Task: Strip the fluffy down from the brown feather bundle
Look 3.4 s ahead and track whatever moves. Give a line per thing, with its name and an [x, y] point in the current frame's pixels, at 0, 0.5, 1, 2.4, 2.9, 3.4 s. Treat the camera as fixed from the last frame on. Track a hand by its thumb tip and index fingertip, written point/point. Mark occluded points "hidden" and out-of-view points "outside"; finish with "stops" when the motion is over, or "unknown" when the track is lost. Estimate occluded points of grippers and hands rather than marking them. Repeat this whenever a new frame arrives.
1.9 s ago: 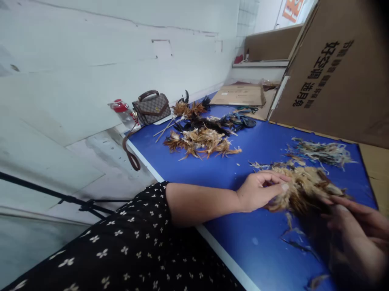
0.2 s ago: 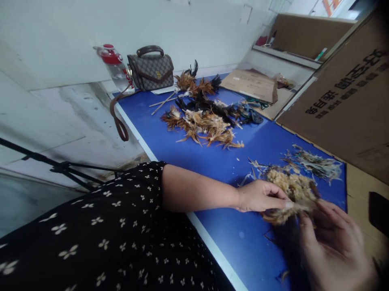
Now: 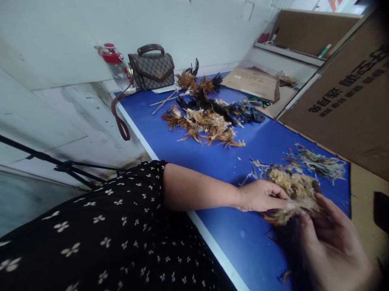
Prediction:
brown feather bundle: [288, 212] [291, 210] [287, 209] [279, 195] [278, 200] [279, 200]
left hand: [303, 216]/[289, 206] [306, 217]/[292, 206] [304, 211]/[288, 202] [299, 186]/[278, 186] [305, 196]/[283, 193] [301, 193]/[280, 190]
right hand: [300, 212]/[322, 197] [322, 215]/[325, 206] [305, 216]/[307, 216] [308, 215]/[316, 202] [288, 214]/[293, 214] [280, 213]/[282, 218]

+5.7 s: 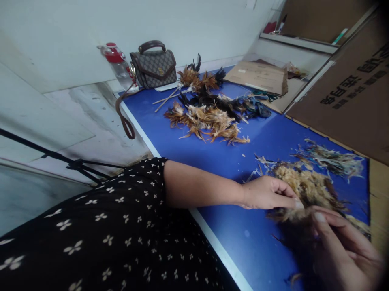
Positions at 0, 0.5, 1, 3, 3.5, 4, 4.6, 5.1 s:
brown feather bundle: [292, 214] [288, 214] [289, 215] [288, 207] [283, 212] [283, 214] [284, 212] [282, 223]
left hand: [317, 218]/[296, 205] [319, 214]/[299, 209] [319, 224]/[303, 214] [319, 204]/[295, 205] [299, 218]/[293, 211] [316, 225]/[291, 215] [317, 217]/[293, 212] [305, 244]/[292, 228]
right hand: [312, 218]/[313, 216] [302, 215]/[308, 211] [308, 216]/[310, 212] [334, 181]/[343, 181] unknown

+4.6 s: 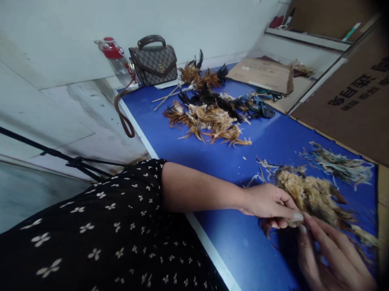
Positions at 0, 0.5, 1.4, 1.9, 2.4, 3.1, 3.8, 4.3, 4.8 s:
brown feather bundle: [286, 221] [283, 233] [286, 230] [303, 206] [292, 208] [294, 202] [291, 205] [287, 198] [297, 212]
left hand: [322, 230]/[296, 220] [308, 259]/[294, 239] [320, 256]/[298, 235] [320, 201]/[298, 204] [322, 203]/[306, 199] [300, 188]/[304, 192] [305, 199]/[311, 206] [309, 185]/[298, 193] [317, 221]/[304, 216]

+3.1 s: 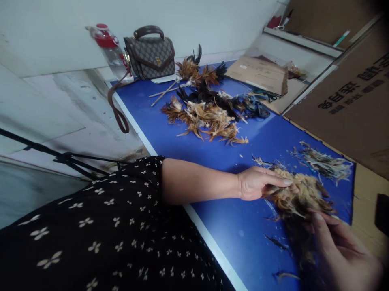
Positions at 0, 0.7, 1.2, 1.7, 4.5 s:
brown feather bundle: [284, 196] [282, 199] [279, 193] [287, 206] [285, 201]
left hand: [291, 185]/[294, 188] [294, 194]/[299, 200] [298, 182]/[288, 188] [304, 213]/[293, 209] [303, 202]/[288, 199]
right hand: [312, 218]/[316, 214] [297, 221]/[302, 212] [304, 220]/[310, 215] [294, 222]/[299, 217] [303, 220]/[311, 217]

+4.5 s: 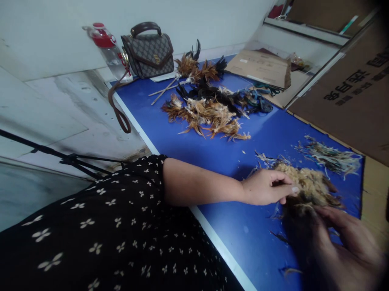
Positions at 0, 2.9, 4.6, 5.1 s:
brown feather bundle: [291, 196] [288, 209] [292, 210] [291, 198]
left hand: [310, 198]/[293, 195] [318, 213]/[293, 208] [313, 213]/[293, 209] [318, 200]/[295, 200]
right hand: [310, 215]/[318, 213] [298, 213]/[304, 206] [342, 201]/[340, 199] unknown

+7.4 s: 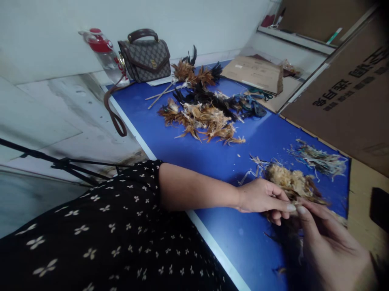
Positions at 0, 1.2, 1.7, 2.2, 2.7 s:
brown feather bundle: [287, 212] [282, 208] [281, 207] [281, 206] [285, 215]
left hand: [312, 215]/[288, 212] [309, 210]/[287, 209] [308, 207]/[285, 209] [306, 205]/[285, 207] [311, 219]/[289, 218]
right hand: [298, 208]/[301, 204] [290, 210]/[297, 197] [288, 210]/[289, 201] [290, 210]/[291, 202] [299, 207]/[295, 212]

